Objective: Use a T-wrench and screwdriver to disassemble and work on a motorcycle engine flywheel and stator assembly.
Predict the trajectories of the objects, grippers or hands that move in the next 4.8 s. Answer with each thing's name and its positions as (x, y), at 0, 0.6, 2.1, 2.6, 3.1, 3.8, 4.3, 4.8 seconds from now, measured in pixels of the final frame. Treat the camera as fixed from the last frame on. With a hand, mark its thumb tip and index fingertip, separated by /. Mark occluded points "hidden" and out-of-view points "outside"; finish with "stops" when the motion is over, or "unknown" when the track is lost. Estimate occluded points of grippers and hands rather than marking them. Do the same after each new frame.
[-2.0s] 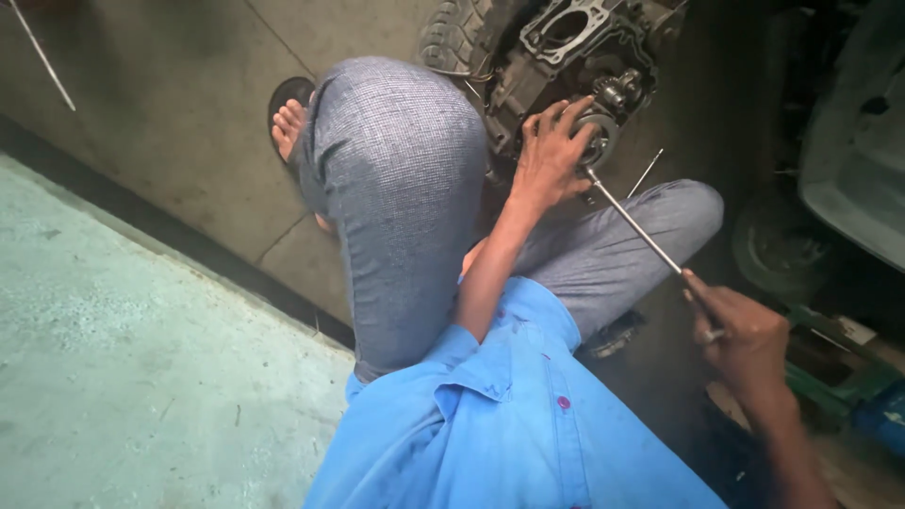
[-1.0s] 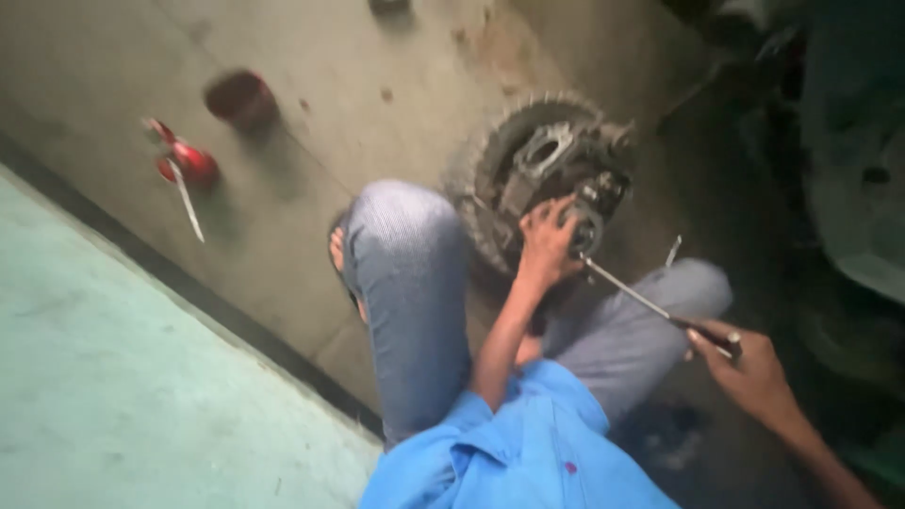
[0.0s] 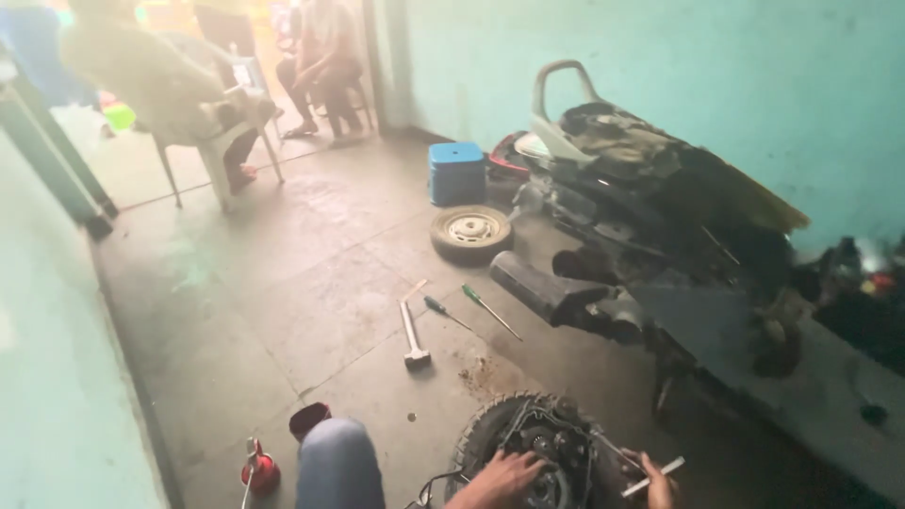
steel T-handle socket wrench: (629, 461) (557, 472) (501, 454) (551, 473) (575, 469) (574, 470) (577, 468) (597, 472)
left hand: (524, 486)/(540, 460) outside/(564, 464) (522, 465)/(525, 436) outside/(578, 505) (571, 476)/(566, 455) (571, 477)/(569, 460) (576, 476)/(575, 464) (578, 479)/(584, 467)
right hand: (644, 447)/(633, 448) (561, 484)/(560, 496) outside (591, 508)/(587, 496) (630, 500)/(631, 497) (648, 500)/(634, 493) (635, 483)/(635, 486) outside/(666, 497)

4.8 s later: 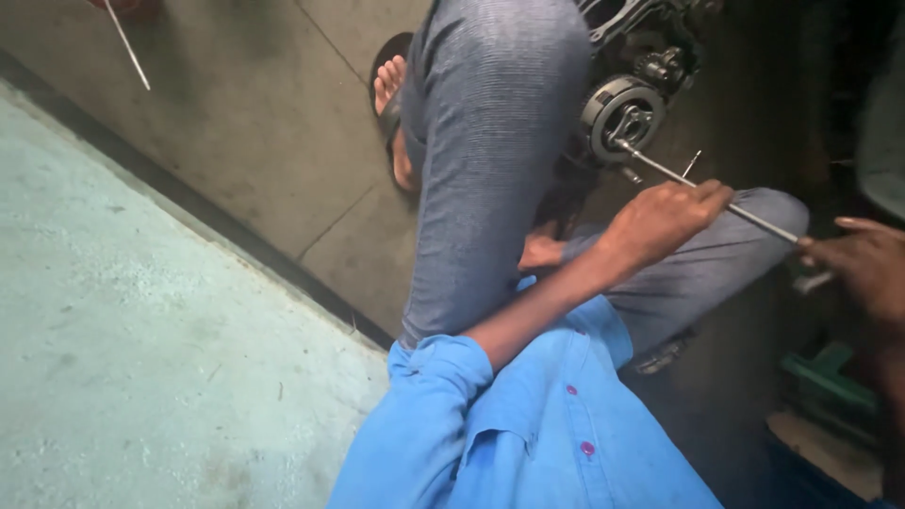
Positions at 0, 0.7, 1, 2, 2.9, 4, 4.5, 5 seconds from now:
steel T-handle socket wrench: (714, 198) (724, 207) (736, 211) (721, 205) (692, 230) (679, 229) (697, 239) (652, 241)
left hand: (701, 208)/(717, 197) (697, 207)/(715, 196) (699, 207)/(712, 199) (615, 180)/(625, 122) (620, 171)/(609, 139) (608, 179)/(593, 149) (605, 176)/(592, 145) (601, 178)/(586, 148)
right hand: (808, 276)/(793, 251) (841, 236)/(813, 221) (876, 267)/(887, 231) (761, 249)/(760, 237) (759, 256)/(724, 254) (723, 253)/(699, 249) (791, 271)/(869, 249) (688, 300)/(667, 255)

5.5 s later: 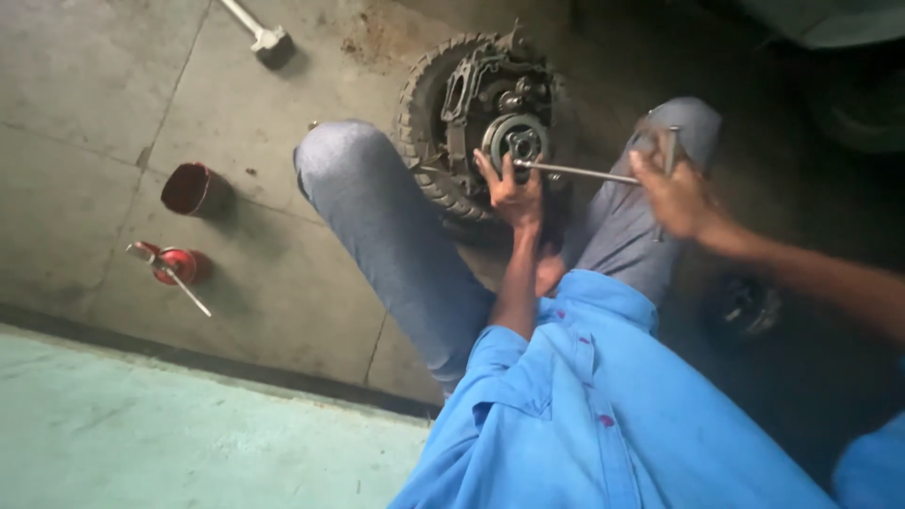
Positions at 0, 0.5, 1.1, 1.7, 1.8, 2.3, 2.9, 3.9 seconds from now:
steel T-handle socket wrench: (597, 174) (607, 156) (603, 175) (599, 157) (594, 169) (603, 173) (581, 119) (627, 124)
left hand: (540, 159)/(510, 148) (542, 159)/(513, 146) (544, 150)/(513, 142) (540, 159)/(511, 148) (540, 160)/(509, 149) (541, 152)/(505, 140) (580, 117)/(571, 119) (545, 134)/(516, 105)
right hand: (640, 155)/(638, 137) (652, 179)/(601, 171) (646, 174)/(638, 154) (642, 187)/(622, 135) (648, 240)/(606, 175) (634, 171)/(614, 130) (619, 46)/(605, 64) (690, 131)/(670, 122)

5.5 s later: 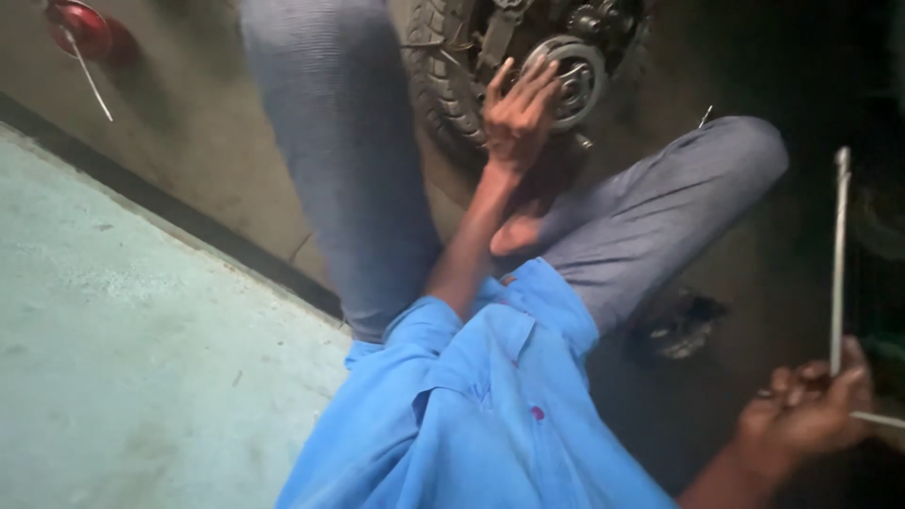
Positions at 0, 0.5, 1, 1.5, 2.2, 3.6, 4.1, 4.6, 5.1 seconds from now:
steel T-handle socket wrench: (839, 290) (684, 314) (624, 312) (805, 319) (685, 228) (716, 184) (661, 198) (638, 200) (655, 176)
left hand: (554, 88)/(554, 79) (520, 72)/(535, 62) (552, 57)/(558, 52) (540, 85)/(546, 51) (619, 145)/(590, 86) (619, 132)/(583, 95) (610, 121)/(584, 111) (592, 119)/(580, 106) (582, 123)/(578, 107)
right hand: (861, 370)/(847, 346) (691, 355)/(684, 346) (597, 343)/(601, 335) (800, 407)/(794, 397) (737, 282)/(737, 266) (772, 209)/(794, 234) (747, 237)/(702, 224) (673, 283)/(647, 240) (692, 257)/(683, 212)

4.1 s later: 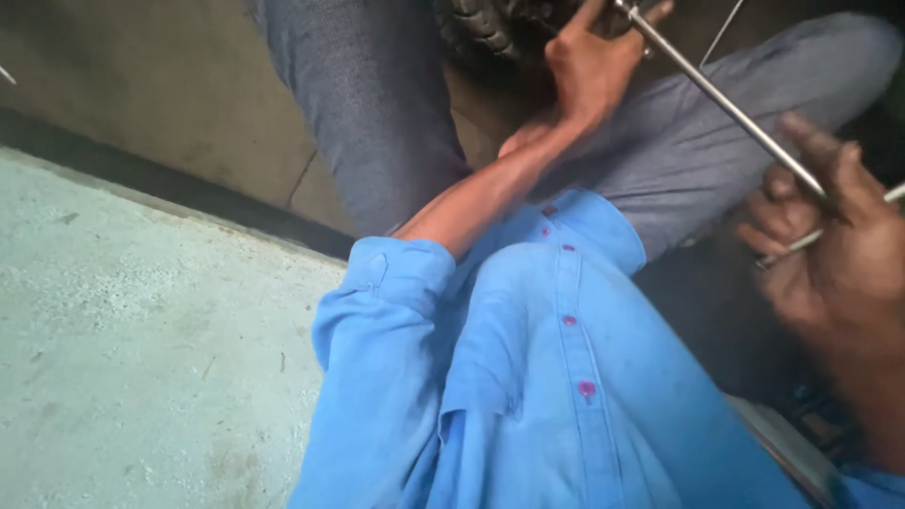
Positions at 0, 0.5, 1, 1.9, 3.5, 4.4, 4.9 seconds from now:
steel T-handle socket wrench: (735, 113) (718, 117) (728, 84) (750, 57) (756, 22) (700, 47) (683, 65)
left hand: (662, 11)/outside (634, 10)/outside (619, 16)/outside (619, 1)/outside outside outside outside
right hand: (844, 161)/(784, 146) (751, 220)/(726, 169) (764, 186)/(757, 130) (806, 183)/(796, 117) (877, 61)/(843, 46) (840, 130)/(796, 103) (793, 145)/(758, 107)

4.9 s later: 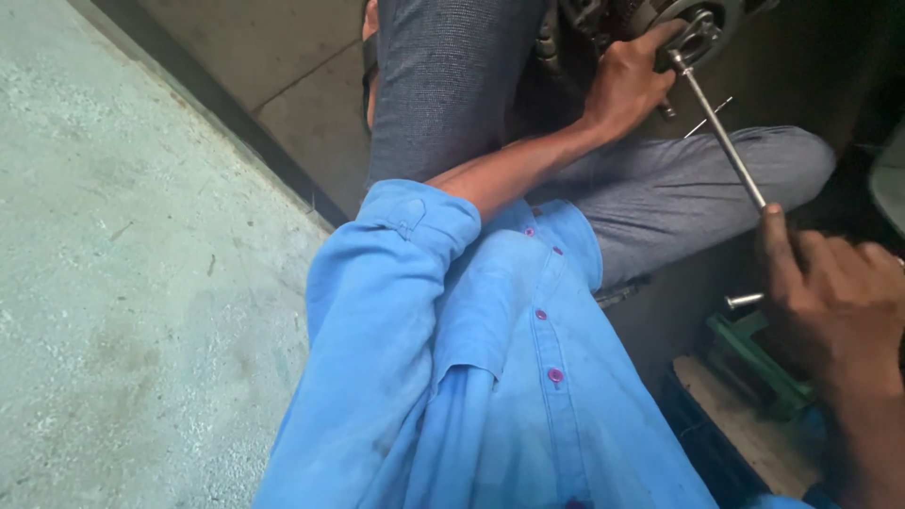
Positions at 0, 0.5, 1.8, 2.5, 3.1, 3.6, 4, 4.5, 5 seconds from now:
steel T-handle socket wrench: (735, 158) (740, 162) (748, 174) (736, 159) (727, 120) (706, 125) (754, 130) (705, 148) (673, 144)
left hand: (671, 67)/(683, 16) (670, 69)/(684, 20) (665, 68)/(676, 29) (660, 75)/(676, 22) (647, 61)/(656, 19) (637, 56)/(649, 16) (628, 57)/(643, 18) (618, 62)/(637, 25) (617, 63)/(637, 24)
right hand: (799, 254)/(784, 215) (798, 250)/(769, 210) (814, 224)/(795, 220) (803, 260)/(783, 205) (812, 200)/(766, 149) (765, 147)/(779, 119) (835, 142)/outside (710, 199)/(696, 160) (685, 180)/(667, 180)

